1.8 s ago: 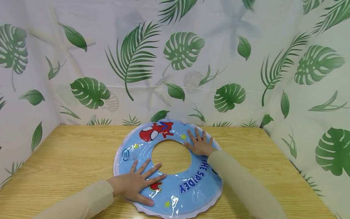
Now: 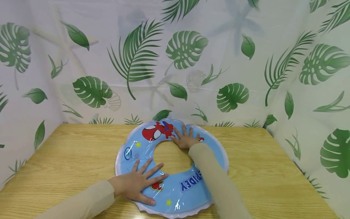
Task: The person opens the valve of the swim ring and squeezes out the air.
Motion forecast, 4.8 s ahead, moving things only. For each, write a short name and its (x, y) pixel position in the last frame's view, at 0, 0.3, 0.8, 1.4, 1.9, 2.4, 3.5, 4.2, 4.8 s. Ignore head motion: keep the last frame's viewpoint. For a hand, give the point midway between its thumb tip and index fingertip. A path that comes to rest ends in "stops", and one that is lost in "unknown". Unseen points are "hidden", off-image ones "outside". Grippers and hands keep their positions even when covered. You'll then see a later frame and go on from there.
right hand: (178, 130) (178, 131) (178, 131) (163, 131) unknown

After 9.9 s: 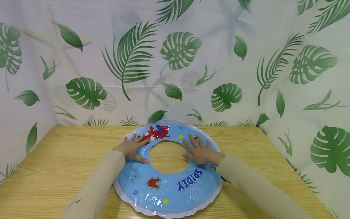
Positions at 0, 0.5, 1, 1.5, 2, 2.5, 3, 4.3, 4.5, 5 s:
right hand: (188, 143) (189, 147) (189, 148) (189, 148) (189, 151) (187, 162) (183, 166) (161, 196) (160, 198) (162, 187)

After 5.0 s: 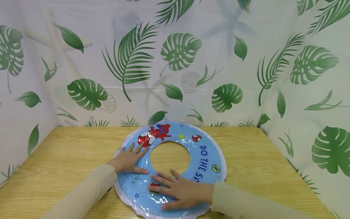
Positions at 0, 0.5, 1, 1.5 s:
right hand: (162, 188) (188, 146) stops

